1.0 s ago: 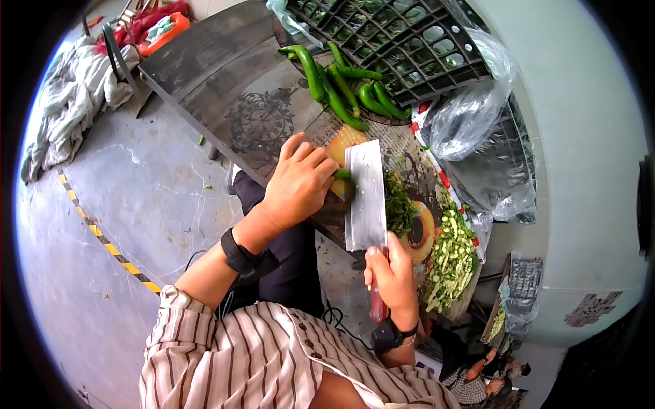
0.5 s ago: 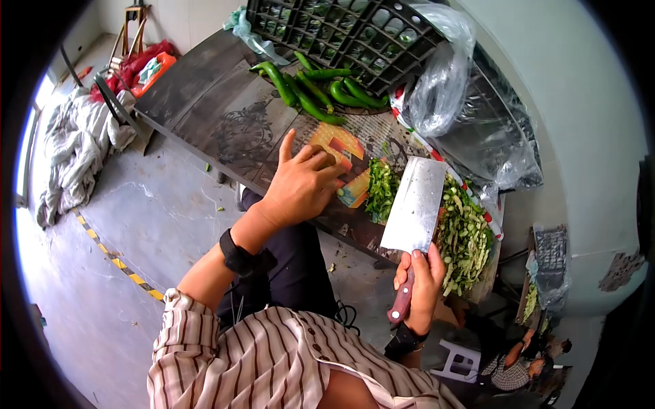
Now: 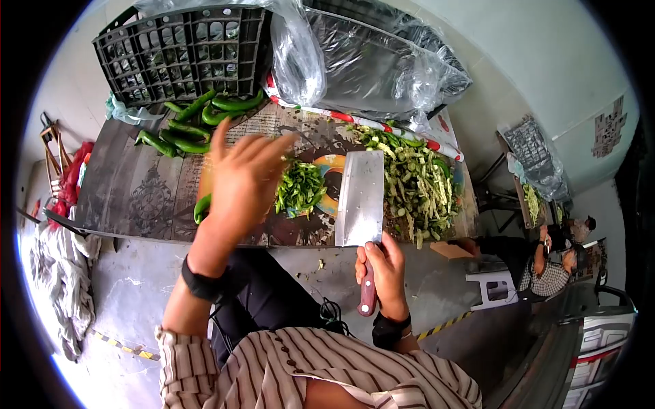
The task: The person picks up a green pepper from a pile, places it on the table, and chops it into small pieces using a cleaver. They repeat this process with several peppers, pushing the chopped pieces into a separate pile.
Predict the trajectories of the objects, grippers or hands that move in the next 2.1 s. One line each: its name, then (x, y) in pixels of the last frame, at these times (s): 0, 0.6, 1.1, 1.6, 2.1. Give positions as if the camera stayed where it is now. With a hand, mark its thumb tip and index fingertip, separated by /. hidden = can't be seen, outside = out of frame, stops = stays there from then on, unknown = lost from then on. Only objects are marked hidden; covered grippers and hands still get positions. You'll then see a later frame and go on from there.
cleaver with wooden handle: (361, 212) (386, 201) (397, 174) (277, 187) (261, 195)
green pepper piece: (202, 208) (205, 202) (215, 214) (207, 206) (212, 223)
left hand: (282, 161)/(293, 136) (205, 204)/(197, 183) (230, 210)/(233, 198) (225, 206)/(228, 187) (224, 222)/(228, 205)
right hand: (366, 241)/(362, 238) (400, 224)/(396, 228) (393, 222)/(390, 212) (295, 226)/(301, 230) (282, 233)/(287, 236)

